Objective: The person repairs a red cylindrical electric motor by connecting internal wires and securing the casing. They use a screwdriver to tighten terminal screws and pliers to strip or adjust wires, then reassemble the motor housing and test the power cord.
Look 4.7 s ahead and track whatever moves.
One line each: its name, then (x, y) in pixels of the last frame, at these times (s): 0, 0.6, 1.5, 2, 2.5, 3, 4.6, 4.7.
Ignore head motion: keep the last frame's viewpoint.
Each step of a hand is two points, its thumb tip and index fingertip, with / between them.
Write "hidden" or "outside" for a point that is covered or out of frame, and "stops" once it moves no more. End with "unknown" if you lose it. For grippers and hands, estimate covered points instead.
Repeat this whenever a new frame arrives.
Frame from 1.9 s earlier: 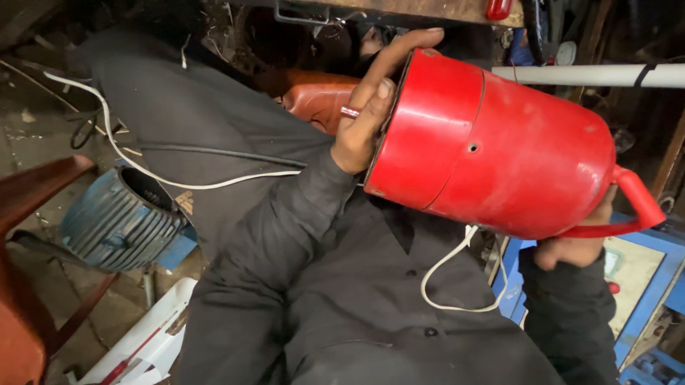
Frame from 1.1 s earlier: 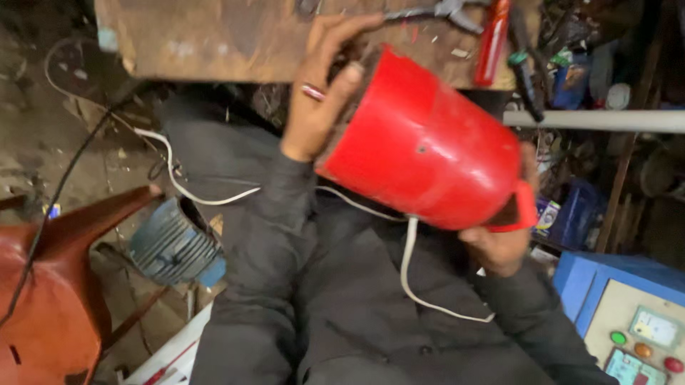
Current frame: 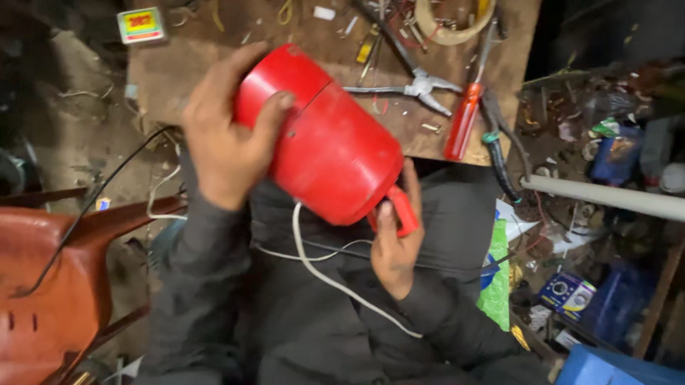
left hand: (281, 90)/(262, 49) (286, 169)/(274, 46) (295, 160)/(281, 54) (293, 161)/(280, 53) (307, 171)/outside (306, 162)/(249, 76) (304, 152)/(252, 82) (306, 148)/(256, 81)
right hand: (384, 205)/(403, 165) (356, 213)/(396, 153) (343, 219)/(391, 137) (339, 221)/(387, 140) (512, 136)/(516, 127) (469, 24)/(473, 6) unknown

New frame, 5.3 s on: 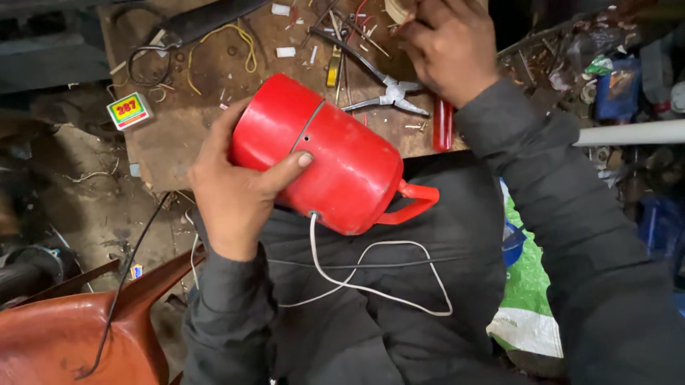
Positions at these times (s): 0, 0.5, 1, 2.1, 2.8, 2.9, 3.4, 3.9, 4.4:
red cylindrical motor with handle and cord: (318, 155) (320, 156) (314, 143) (293, 149) (312, 154) (312, 155) (310, 156) (315, 154) (324, 152)
small metal casing screw: hidden hidden hidden (288, 132) hidden hidden hidden (309, 121) hidden
left hand: (305, 155)/(251, 105) (310, 151)/(252, 105) (312, 155)/(241, 89) (316, 161)/(234, 100) (325, 161)/(243, 102) (325, 161)/(244, 104) (325, 159)/(244, 100) (316, 151)/(233, 83) (304, 143)/(298, 111)
right hand: (409, 45)/(411, 39) (398, 45)/(410, 38) (366, 121)/(367, 107) (293, 121)/(300, 115) (288, 120)/(324, 116) (291, 123)/(326, 119) (298, 122)/(315, 114) (440, 127)/(447, 129) (423, 145)/(446, 120)

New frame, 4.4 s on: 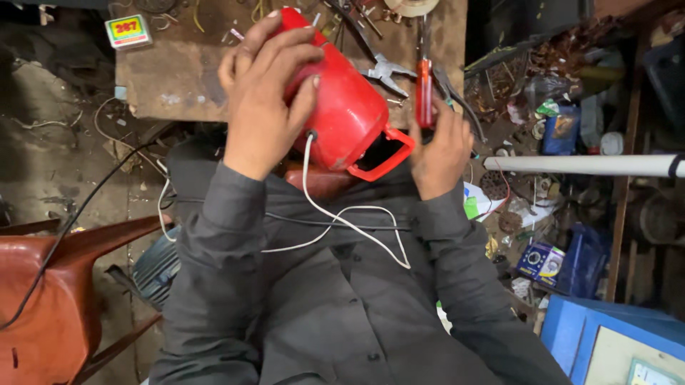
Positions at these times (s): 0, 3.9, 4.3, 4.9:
red-handled screwdriver: (424, 75) hidden outside outside
left hand: (313, 82)/(314, 48) (342, 67)/outside (331, 57)/outside (333, 57)/(284, 2)

